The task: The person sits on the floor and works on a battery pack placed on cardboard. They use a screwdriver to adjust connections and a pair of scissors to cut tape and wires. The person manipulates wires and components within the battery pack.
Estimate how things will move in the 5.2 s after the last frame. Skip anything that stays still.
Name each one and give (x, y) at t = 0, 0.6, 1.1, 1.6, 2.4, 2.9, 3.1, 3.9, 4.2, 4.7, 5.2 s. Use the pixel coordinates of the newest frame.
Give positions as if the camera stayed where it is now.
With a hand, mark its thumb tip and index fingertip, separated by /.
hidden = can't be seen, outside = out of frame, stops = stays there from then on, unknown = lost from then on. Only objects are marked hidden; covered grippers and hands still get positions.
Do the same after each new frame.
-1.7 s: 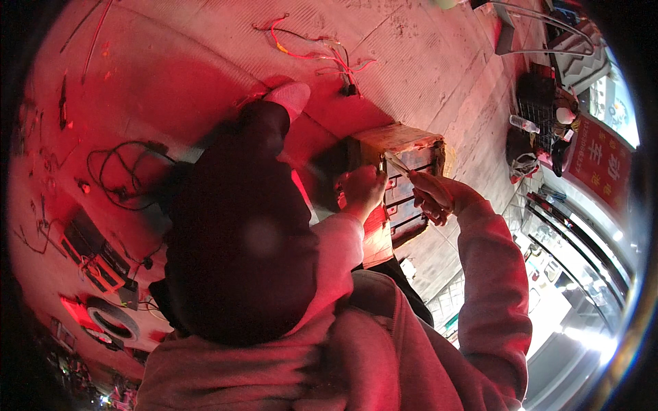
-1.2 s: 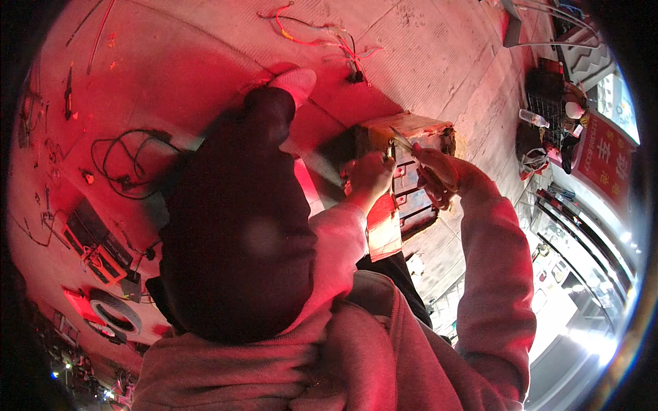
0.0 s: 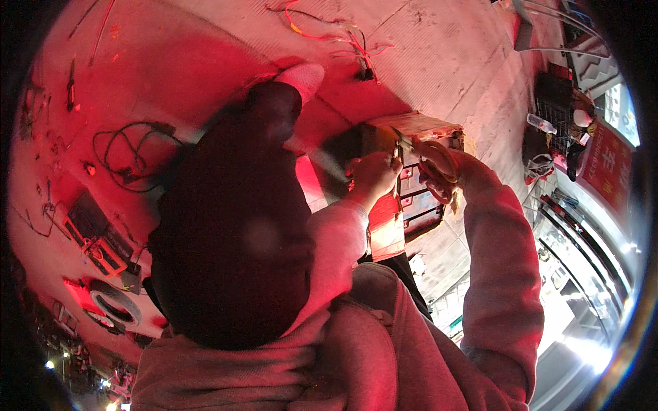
orange-handled scissors: (424, 157) (420, 155) (417, 158) (409, 156) (410, 159) (409, 154) (410, 154) hidden hidden hidden (395, 152)
left hand: (399, 161)/(390, 168) (398, 162)/(388, 166) (398, 163)/(387, 167) (397, 164)/(388, 165) (398, 167)/(388, 170) (397, 156)/(387, 157) (392, 158)/(383, 159) (391, 162)/(383, 164) (382, 158)/(376, 165) (383, 155)/(376, 157) (384, 165)/(376, 168)
right hand: (411, 143)/(414, 167) (397, 139)/(409, 164) (393, 138)/(416, 168) (387, 139)/(401, 166) (384, 141)/(400, 162) (400, 145)/(411, 169) (396, 145)/(410, 171) (376, 142)/(393, 159) (367, 134)/(383, 152) (371, 127)/(387, 144) (374, 134)/(389, 153)

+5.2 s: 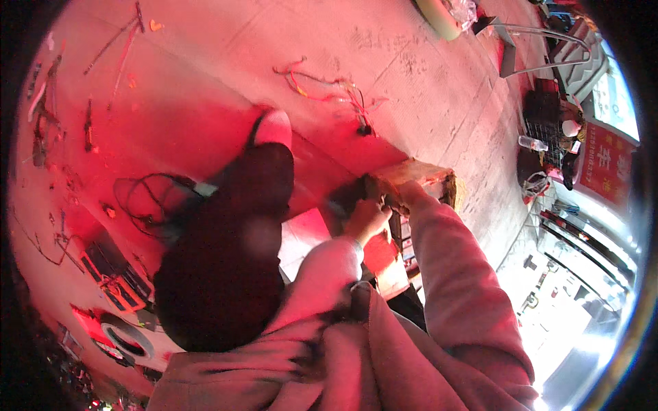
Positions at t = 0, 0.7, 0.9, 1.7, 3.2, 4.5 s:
orange-handled scissors: (395, 199) (400, 199) (401, 199) (396, 206) (414, 259) (473, 326)
battery pack in taped cardboard box: (403, 221) (403, 221) (403, 221) (403, 221) (403, 221) (419, 238)
left hand: (386, 210)/(379, 213) (393, 208)/(385, 211) (393, 209)/(385, 210) (379, 208)/(373, 216) (380, 204)/(370, 206) (384, 257)/(395, 240)
right hand: (376, 185)/(389, 201) (384, 194)/(403, 206) (383, 201)/(406, 209) (376, 182)/(385, 207) (419, 258)/(403, 273) (474, 328)/(458, 321)

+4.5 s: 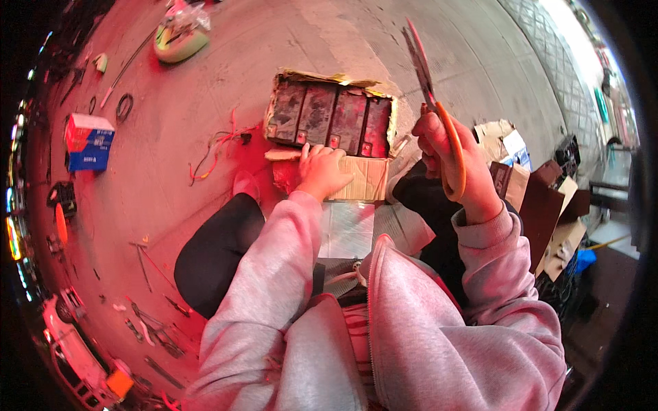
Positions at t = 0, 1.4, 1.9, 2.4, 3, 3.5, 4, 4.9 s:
orange-handled scissors: (435, 111) (415, 156) (397, 159) (360, 113) (334, 102) (303, 100) (327, 99) (306, 58)
left hand: (349, 171)/(340, 150) (296, 130)/(275, 116) (295, 128)/(271, 112) (283, 132)/(273, 121) (278, 116)/(274, 124) (277, 125)/(271, 128) (278, 112)/(273, 120) (277, 109)/(275, 120)
right hand: (423, 112)/(416, 133) (423, 182)/(428, 162) (413, 181)/(415, 152) (373, 122)/(378, 104) (335, 105)/(338, 96) (313, 96)/(314, 95) (327, 109)/(327, 100) (310, 69)/(306, 51)

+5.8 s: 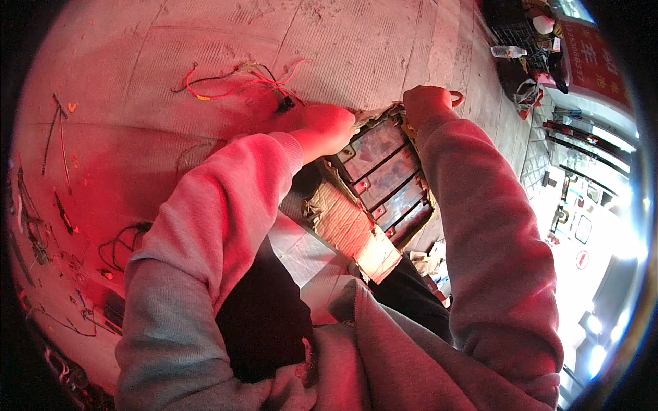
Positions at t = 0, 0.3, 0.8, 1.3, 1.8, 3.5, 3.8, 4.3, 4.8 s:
orange-handled scissors: (419, 106) (422, 106) (437, 111) (450, 183) (450, 252) (378, 248) (376, 252) (393, 237) (395, 233)
battery pack in taped cardboard box: (376, 180) (378, 179) (377, 182) (382, 180) (379, 186) (367, 175) (361, 176) (352, 211) (351, 205)
left hand: (358, 132)/(340, 128) (359, 131)/(341, 129) (356, 124)/(353, 137) (346, 145)/(348, 141) (340, 136)/(333, 127) (353, 75)/(348, 85) (356, 71)/(351, 83) (277, 198)/(292, 192) (307, 216)/(321, 223)
right hand: (416, 119)/(417, 107) (423, 115)/(423, 105) (432, 139)/(447, 98) (441, 195)/(450, 173) (445, 248)/(444, 246) (362, 237)/(378, 239) (367, 238)/(380, 241) (388, 230)/(385, 231) (375, 222)/(387, 230)

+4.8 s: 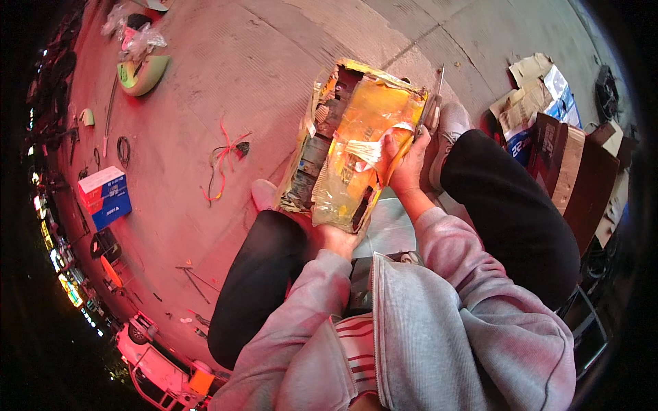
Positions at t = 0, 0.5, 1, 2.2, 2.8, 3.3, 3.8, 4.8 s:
orange-handled scissors: (427, 119) (381, 99) (358, 81) (301, 209) (304, 202) (293, 194) (299, 191) (221, 194)
battery pack in taped cardboard box: (352, 146) (321, 138) (304, 132) (267, 111) (258, 119) stops
left hand: (322, 194)/(349, 183) (287, 197)/(311, 182) (258, 185)/(281, 168) (272, 170)/(262, 165) (242, 155)/(215, 144) (241, 151)/(226, 136) (237, 147)/(227, 131) (207, 193)/(225, 183)
right hand: (387, 135)/(419, 124) (350, 94)/(402, 99) (328, 82)/(378, 79) (295, 212)/(305, 209) (286, 190)/(300, 201) (272, 193)/(298, 197) (283, 203)/(306, 187) (226, 199)/(218, 174)

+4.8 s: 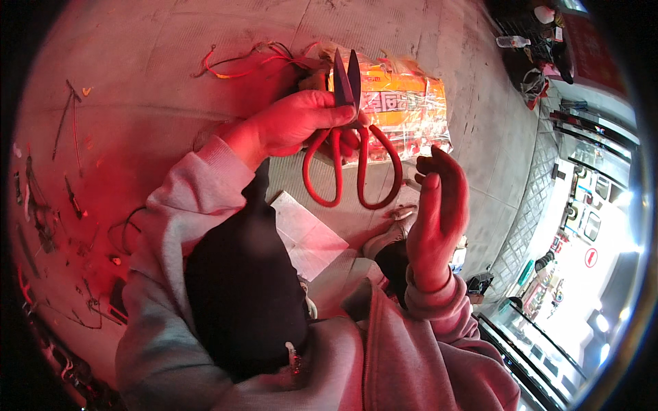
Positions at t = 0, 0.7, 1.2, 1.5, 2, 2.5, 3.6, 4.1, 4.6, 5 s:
orange-handled scissors: (351, 127) (362, 200) (362, 181) (359, 185) (360, 181) (358, 180) (352, 188) (351, 188) (369, 180) (373, 172)
left hand: (350, 110)/(362, 126) (327, 100)/(340, 87) (324, 86)/(337, 67) (323, 84)/(338, 67) (322, 82)/(337, 67) (323, 83)/(337, 67) (307, 96)/(310, 92) (305, 97)/(308, 92) (299, 106)/(302, 103) (297, 105)/(301, 103)
right hand: (427, 178)/(431, 152) (373, 195)/(354, 224) (364, 167)/(360, 206) (338, 174)/(357, 201) (346, 171)/(361, 200) (357, 164)/(360, 205) (336, 187)/(352, 203) (333, 185)/(353, 199) (352, 176)/(379, 202) (364, 160)/(386, 195)

